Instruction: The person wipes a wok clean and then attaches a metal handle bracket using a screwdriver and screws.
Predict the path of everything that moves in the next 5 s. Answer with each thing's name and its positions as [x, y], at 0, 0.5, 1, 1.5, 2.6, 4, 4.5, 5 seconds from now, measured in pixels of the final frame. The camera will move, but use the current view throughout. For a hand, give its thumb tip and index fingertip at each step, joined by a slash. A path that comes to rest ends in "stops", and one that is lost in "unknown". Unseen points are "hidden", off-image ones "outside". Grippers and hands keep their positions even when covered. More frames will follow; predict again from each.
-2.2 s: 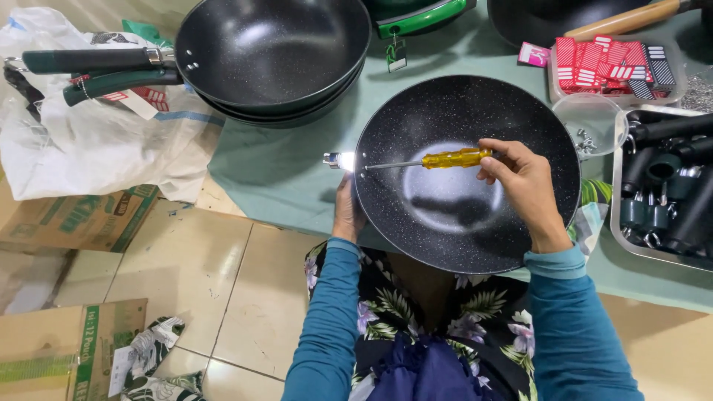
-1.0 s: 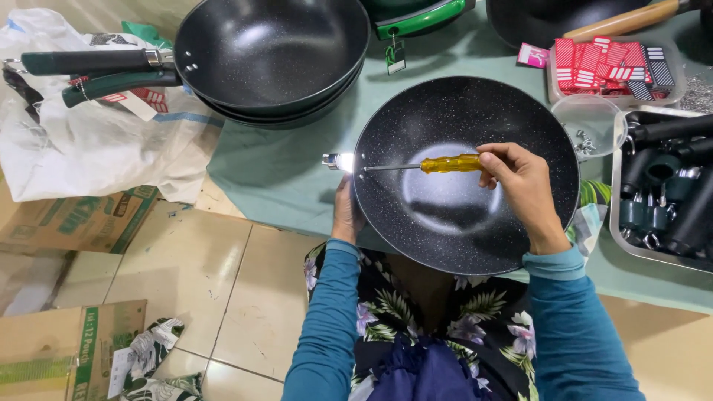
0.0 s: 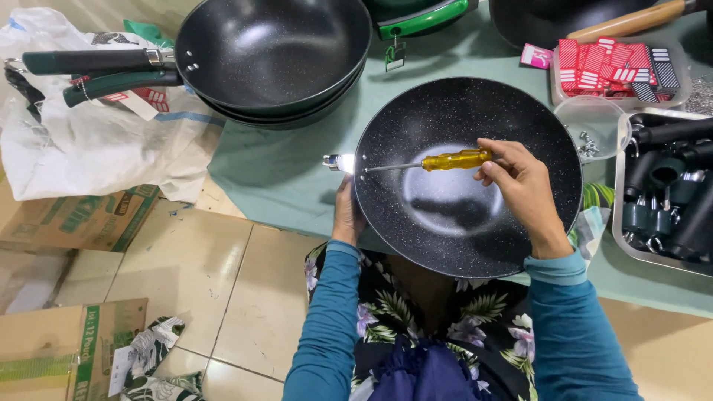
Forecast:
black speckled wok with metal handle bracket: [469, 177] [468, 179] [465, 177] [465, 176] [463, 173] [459, 166] stops
left hand: [360, 179]/[358, 180] [359, 181]/[358, 179] [358, 179]/[357, 176] [358, 179]/[357, 178] [355, 176]/[357, 178] [348, 171]/[353, 175] stops
right hand: [486, 163]/[480, 140] [483, 158]/[478, 145] [483, 163]/[478, 143] [482, 160]/[479, 145] [478, 157]/[475, 137] [473, 149]/[469, 134] stops

